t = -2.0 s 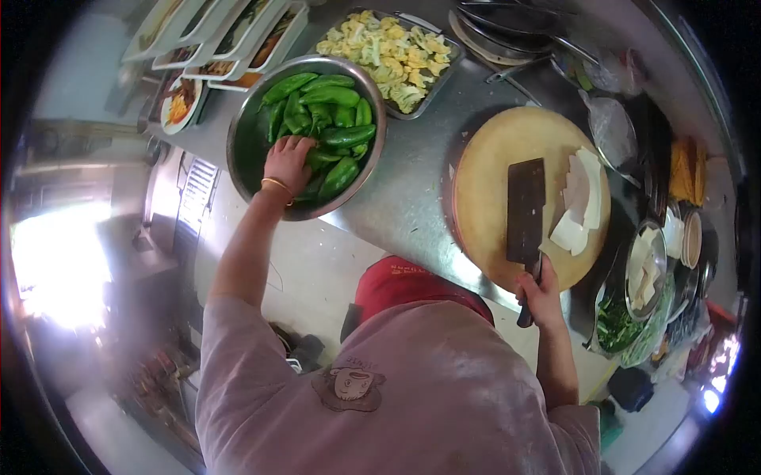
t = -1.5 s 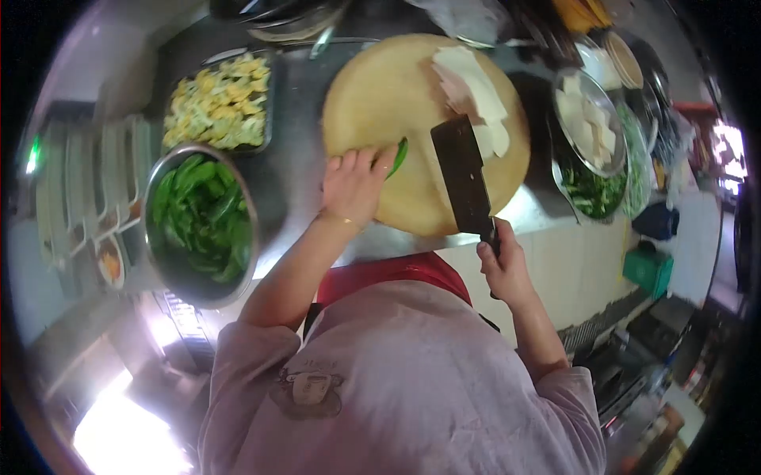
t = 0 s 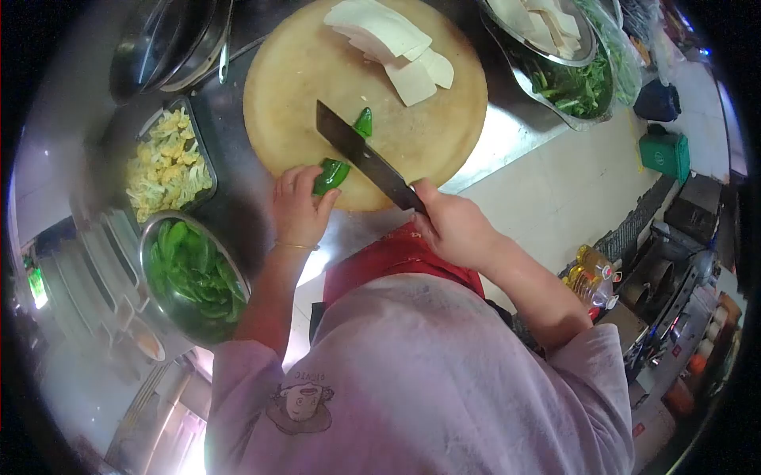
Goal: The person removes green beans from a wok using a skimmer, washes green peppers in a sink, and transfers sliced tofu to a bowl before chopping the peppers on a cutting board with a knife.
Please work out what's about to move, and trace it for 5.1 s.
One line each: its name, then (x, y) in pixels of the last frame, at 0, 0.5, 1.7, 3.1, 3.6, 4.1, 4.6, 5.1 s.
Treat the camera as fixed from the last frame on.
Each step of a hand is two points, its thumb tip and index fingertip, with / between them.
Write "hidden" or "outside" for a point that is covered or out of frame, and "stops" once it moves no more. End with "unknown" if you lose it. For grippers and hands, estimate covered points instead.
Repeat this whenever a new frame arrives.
dark steel cleaver: (369, 160) (351, 207) (406, 172) (362, 134) stops
green pepper: (332, 176) (330, 173) (366, 141) (187, 211) (200, 193) (375, 170) (444, 153) (447, 142)
left hand: (332, 190)/(320, 171) (323, 196)/(312, 183) (370, 159)/(363, 133) (144, 218)/(148, 171) (167, 189)/(195, 133) (425, 106)/(435, 64) (496, 72)/(500, 50) (497, 77)/(506, 51)
right hand: (419, 220)/(420, 197) (420, 268)/(417, 238) (434, 222)/(431, 213) (406, 169)/(405, 142) (519, 107)/(537, 119) outside outside outside

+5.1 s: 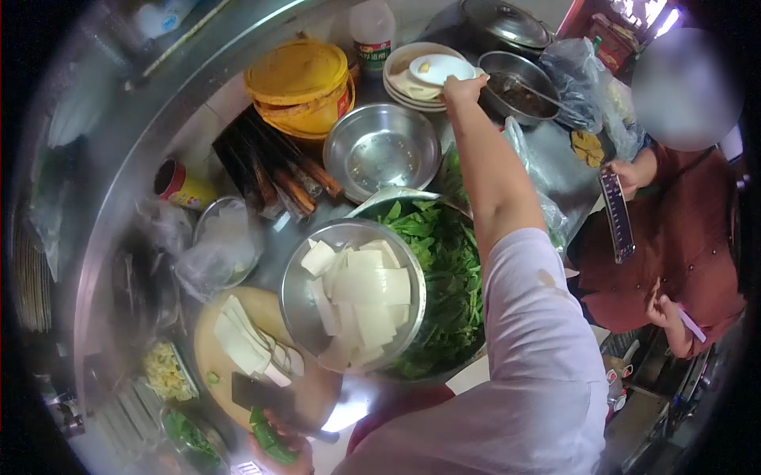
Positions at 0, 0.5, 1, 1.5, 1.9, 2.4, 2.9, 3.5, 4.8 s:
dark steel cleaver: (266, 397) (266, 397) (266, 397) (266, 397) (266, 397) (266, 397) (283, 414) (284, 435) (285, 432)
small steel mixing bowl: (382, 152) (389, 144) (343, 225) (238, 458) (249, 453) (240, 442) stops
small white dishes: (436, 72) (421, 75) stops
green pepper: (271, 438) (259, 419) (258, 430) (250, 445) (233, 435) stops
green pepper: hidden hidden hidden hidden hidden hidden (234, 441) (262, 422) (268, 415)
left hand: (253, 437)/(263, 414) (249, 431)/(263, 407) (234, 444)/(242, 421) (228, 471)/(223, 450) (207, 457)/(194, 450) (186, 452)/(172, 445) (245, 441)/(233, 431) (270, 426)/(261, 416) (274, 424)/(271, 415)
right hand: (450, 79)/(482, 77) (431, 128)/(430, 108) (512, 181)/(515, 128) (255, 452)/(245, 439) (269, 451)/(268, 440) (283, 454)/(273, 450) (309, 457)/(304, 442) outside/(313, 467) outside/(316, 462)

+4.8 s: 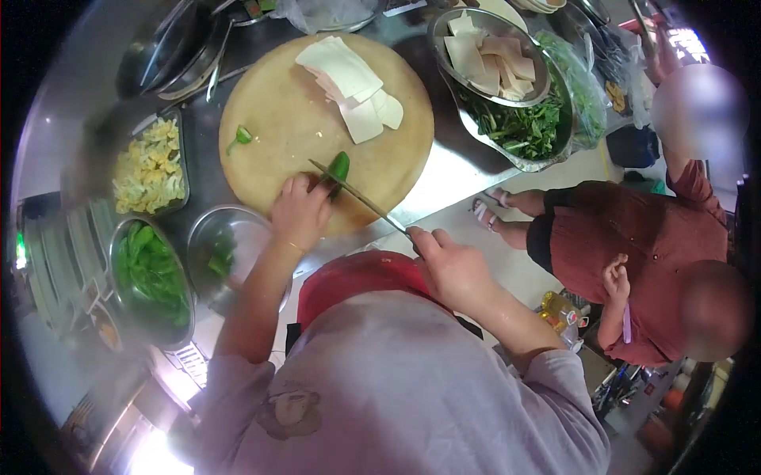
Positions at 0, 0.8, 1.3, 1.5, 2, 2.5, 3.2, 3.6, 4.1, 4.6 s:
dark steel cleaver: (360, 197) (349, 203) (328, 206) (334, 221) (334, 213) (326, 219) (386, 207) (324, 229) (284, 209) (385, 200)
green pepper: (337, 173) (324, 181) (313, 191) (316, 192) (322, 184) (315, 186) (316, 183) (286, 190) hidden hidden
left hand: (325, 203)/(327, 186) (319, 204)/(315, 189) (303, 218)/(299, 198) (302, 217)/(296, 200) (311, 211)/(305, 195) (299, 213)/(296, 206) (284, 152)/(275, 128) (300, 209)/(288, 187) (175, 250)/(160, 246) (292, 212)/(283, 187)
right hand: (424, 264)/(418, 233) (407, 261)/(403, 236) (391, 265)/(388, 244) (400, 280)/(394, 259) (395, 280)/(394, 259) (387, 282)/(384, 258) (412, 272)/(413, 258) (342, 285)/(339, 270) (314, 271)/(307, 245) (404, 278)/(408, 256)

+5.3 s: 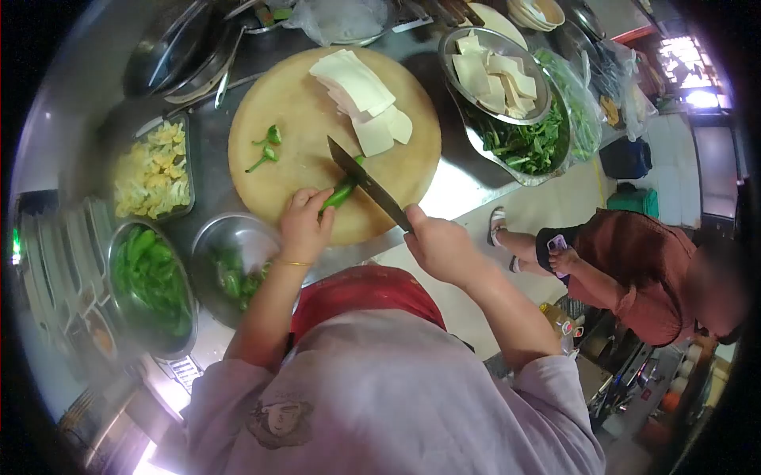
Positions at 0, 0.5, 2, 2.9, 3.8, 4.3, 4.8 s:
dark steel cleaver: (371, 186) (353, 190) (370, 234) (299, 231) (389, 202) (360, 194) (344, 193)
green pepper: (342, 190) (338, 198) (362, 196) hidden hidden hidden hidden
green pepper: hidden hidden hidden hidden (361, 188) (350, 198) (337, 208)
left hand: (330, 210)/(329, 192) (326, 210)/(321, 198) (366, 205)/(360, 182) (130, 222)/(143, 234) (350, 216)/(351, 195) (346, 217)/(344, 197) (330, 222)/(326, 208)
right hand: (412, 240)/(414, 224) (393, 248)/(398, 230) (390, 278)/(389, 271) (338, 284)/(333, 270) (438, 258)/(442, 242) (406, 244)/(410, 227) (387, 239)/(390, 222)

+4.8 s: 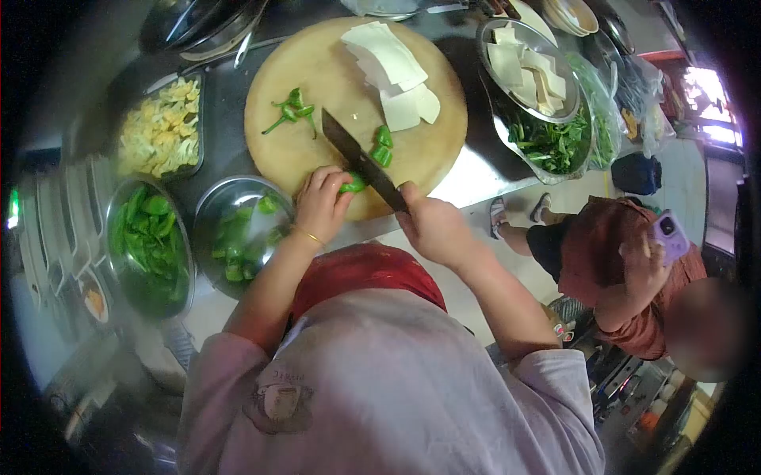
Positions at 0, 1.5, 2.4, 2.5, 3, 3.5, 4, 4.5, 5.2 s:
dark steel cleaver: (366, 165) (295, 214) (417, 183) (444, 185) (427, 191) (428, 174) (403, 151) (398, 162) (371, 153)
green pepper: (356, 180) (226, 233) hidden hidden hidden hidden hidden hidden hidden
green pepper: hidden hidden (258, 171) (342, 178) (384, 167) (388, 159) (385, 156) (384, 151) (379, 161)
left hand: (346, 194)/(345, 179) (234, 238)/(206, 221) (236, 202)/(223, 169) (325, 202)/(319, 171) (375, 198)/(375, 160) (376, 187)/(379, 166) (375, 183)/(379, 163) (371, 180)/(370, 166) (362, 184)/(361, 167)
right hand: (406, 218)/(411, 201) (353, 267)/(342, 241) (431, 260)/(435, 242) (454, 262)/(460, 245) (460, 256)/(465, 233) (475, 239)/(478, 222) (452, 212)/(455, 196) (451, 227)/(453, 209) (417, 208)/(419, 192)

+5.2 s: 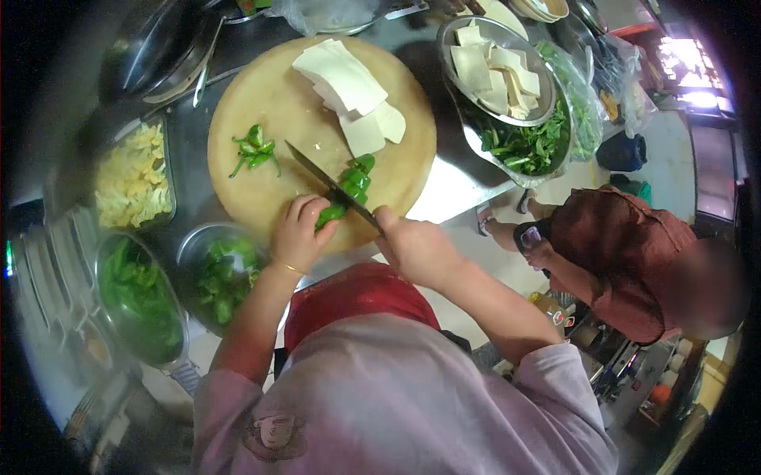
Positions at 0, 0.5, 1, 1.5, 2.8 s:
dark steel cleaver: (335, 189) (339, 210) (344, 235) (340, 232) (280, 236)
left hand: (332, 220)/(328, 203) (325, 227)/(323, 210) (314, 232)/(314, 220) (316, 231)/(315, 219) (129, 291)/(122, 278)
right hand: (389, 240)/(389, 223) (392, 270)/(396, 251) (404, 303)/(406, 283) (390, 300)/(395, 282) (335, 295)/(329, 275)

